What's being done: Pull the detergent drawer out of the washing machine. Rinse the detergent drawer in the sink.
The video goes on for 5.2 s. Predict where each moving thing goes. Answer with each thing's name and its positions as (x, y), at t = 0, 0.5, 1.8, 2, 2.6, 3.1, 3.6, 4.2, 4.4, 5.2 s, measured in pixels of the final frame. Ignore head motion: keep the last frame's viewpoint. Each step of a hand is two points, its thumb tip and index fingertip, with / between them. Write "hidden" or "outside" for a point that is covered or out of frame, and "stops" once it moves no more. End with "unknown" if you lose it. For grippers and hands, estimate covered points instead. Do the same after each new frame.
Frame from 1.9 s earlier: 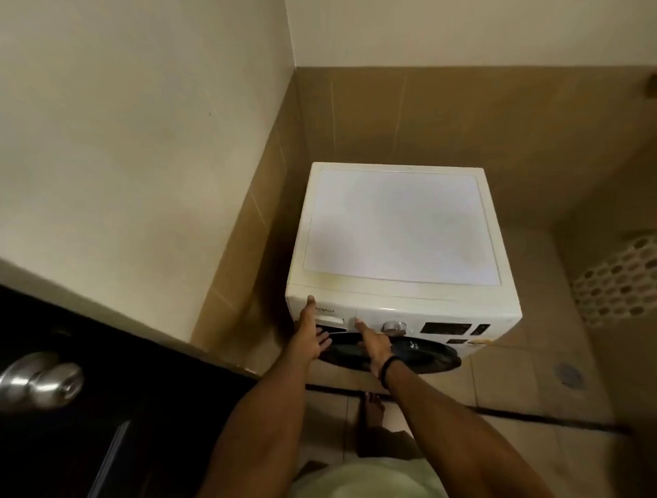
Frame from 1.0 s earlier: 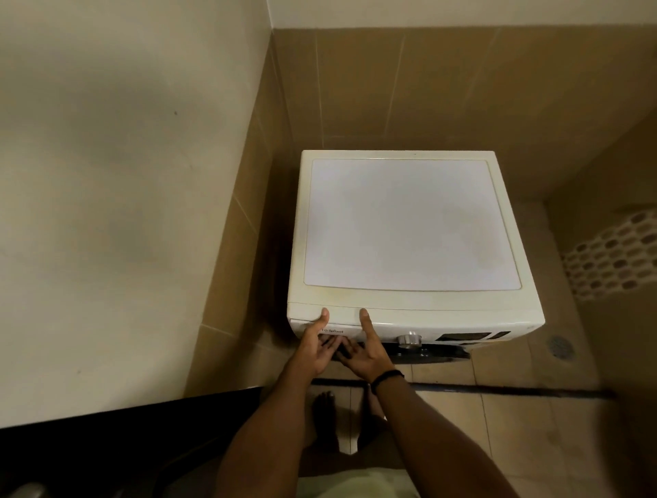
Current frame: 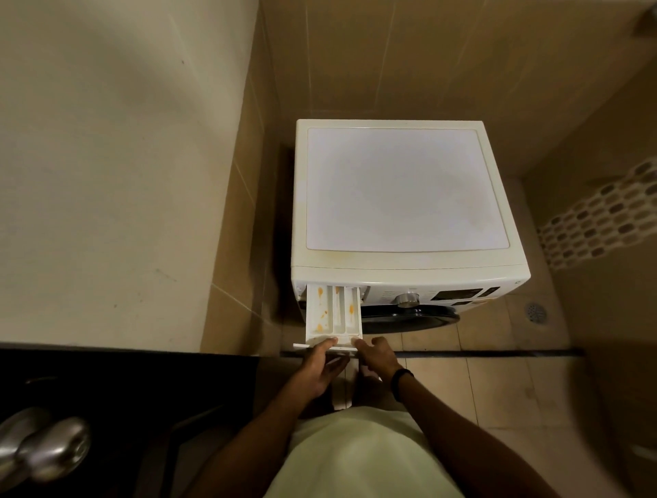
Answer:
white detergent drawer: (333, 316) (333, 318) (331, 324) (331, 327) (329, 354) (394, 403) (572, 495) outside outside outside
left hand: (340, 343)/(340, 344) (339, 342)/(340, 347) (336, 361)/(336, 360) (336, 369)/(335, 366) (321, 405)/(326, 401) (352, 423)/(353, 411) (555, 475)/(531, 436) outside outside outside
right hand: (354, 340)/(369, 343) (351, 321)/(353, 287) (350, 325)/(350, 290) (351, 331)/(350, 294) (352, 360)/(361, 328) (457, 400)/(476, 388) outside outside outside outside

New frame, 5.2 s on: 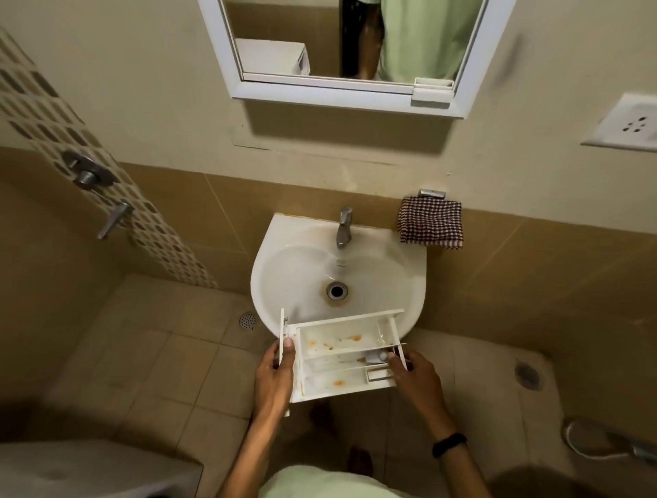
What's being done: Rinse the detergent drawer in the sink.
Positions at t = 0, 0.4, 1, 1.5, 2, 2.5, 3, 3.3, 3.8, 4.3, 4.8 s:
white detergent drawer: (342, 356) (342, 300) (337, 279) (340, 277) (343, 278) (343, 278) (344, 278) stops
left hand: (290, 335)/(294, 333) (295, 278)/(290, 291) (291, 260)/(303, 288) (300, 261)/(309, 280) (304, 257)/(307, 274) (306, 256)/(314, 279) (308, 255)/(315, 275) (309, 257)/(315, 274) stops
right hand: (387, 351)/(386, 354) (379, 296)/(379, 300) (371, 268)/(376, 276) (338, 217)/(346, 215) (340, 217)/(347, 216) (339, 226)/(347, 214) (339, 225)/(345, 216) (338, 223)/(346, 216) (341, 223)/(343, 217) stops

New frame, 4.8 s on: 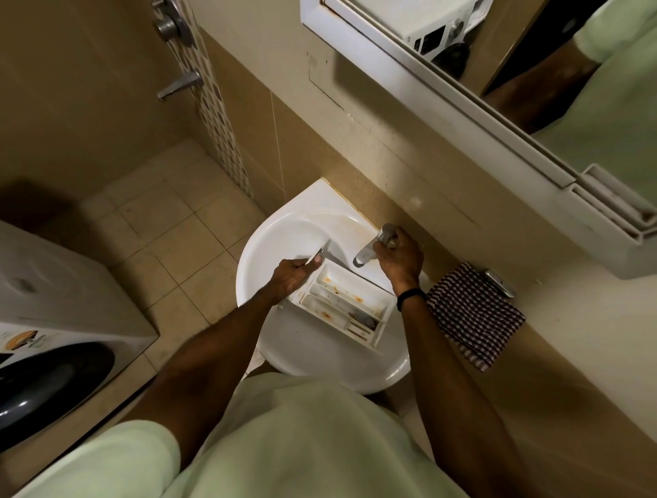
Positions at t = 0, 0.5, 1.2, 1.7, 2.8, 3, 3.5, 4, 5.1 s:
white detergent drawer: (342, 302) (343, 303) (342, 302) (347, 284) (357, 290) stops
left hand: (322, 256)/(319, 269) (322, 256)/(318, 267) (322, 256)/(314, 272) (332, 241)/(326, 251) (323, 254)/(324, 271) (323, 255)/(325, 272) (323, 253)/(325, 267) (325, 252)/(323, 271) (322, 253)/(322, 264)
right hand: (377, 245)/(384, 233) (377, 244)/(385, 234) (376, 244)/(386, 232) (363, 280)/(362, 295) (336, 291)/(342, 289) (348, 291)/(349, 289) (337, 294)/(332, 282) (353, 298)/(356, 304) (358, 300)/(359, 296)

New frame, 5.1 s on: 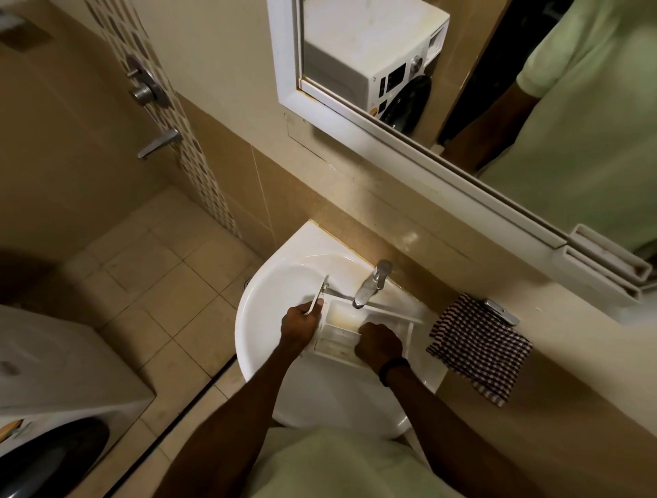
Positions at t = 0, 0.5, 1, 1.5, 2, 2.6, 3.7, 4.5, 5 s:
white detergent drawer: (359, 332) (359, 330) (361, 335) (362, 337) (361, 335) (365, 341) (367, 334) stops
left hand: (319, 298)/(320, 308) (321, 297)/(320, 309) (323, 300)/(323, 311) (322, 305)/(324, 319) (321, 301)/(323, 318) (326, 305)/(328, 321) (324, 301)/(326, 315) (329, 305)/(331, 318) (327, 302)/(328, 312)
right hand: (362, 342)/(362, 337) (355, 345)/(351, 328) (369, 339)/(366, 333) (375, 334)/(378, 336) (359, 323)/(367, 333) (383, 318)/(368, 313) (378, 316)/(385, 321) (330, 343)/(345, 320) (344, 345)/(352, 328)

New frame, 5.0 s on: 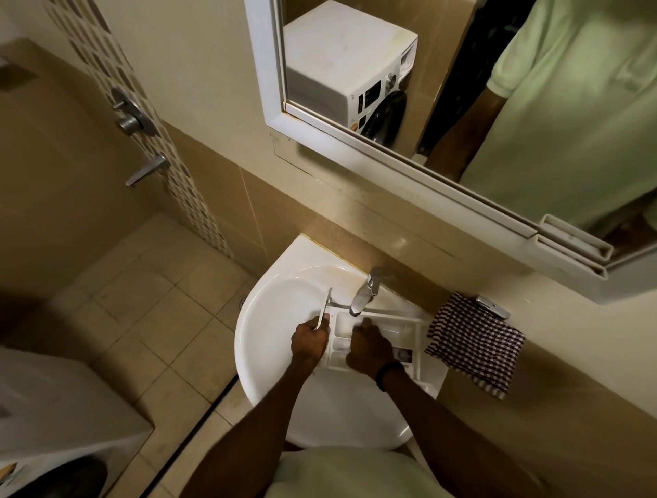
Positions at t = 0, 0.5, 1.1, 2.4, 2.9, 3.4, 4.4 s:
white detergent drawer: (371, 340) (369, 344) (370, 345) (353, 346) (348, 345) (342, 353) (318, 354)
left hand: (325, 312)/(326, 323) (324, 314)/(326, 329) (324, 316)/(327, 329) (306, 318)/(306, 328) (303, 318)/(301, 324) (302, 327)/(301, 332) (299, 365)/(283, 380)
right hand: (345, 353)/(351, 336) (340, 361)/(344, 330) (342, 366)/(342, 335) (344, 358)/(345, 364) (347, 345)/(350, 356) (348, 368)/(342, 360) (338, 350)/(336, 344)

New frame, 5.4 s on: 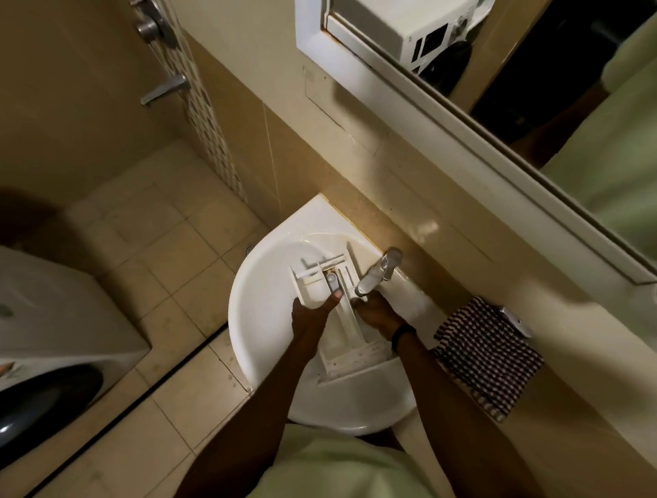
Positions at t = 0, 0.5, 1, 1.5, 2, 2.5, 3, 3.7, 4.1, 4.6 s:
white detergent drawer: (338, 318) (331, 309) (334, 304) (340, 305) stops
left hand: (342, 291)/(319, 290) (335, 282)/(313, 279) (338, 277)/(315, 272) (344, 282)/(319, 276) (345, 286)/(319, 280) stops
right hand: (351, 299)/(348, 288) (378, 333)/(360, 309) (371, 344)/(358, 324) (377, 326)/(367, 301) (371, 323)/(363, 309) (370, 326)/(361, 306) (371, 337)/(362, 318) (373, 318)/(365, 304) (358, 331)/(356, 306) (332, 330)/(355, 303)

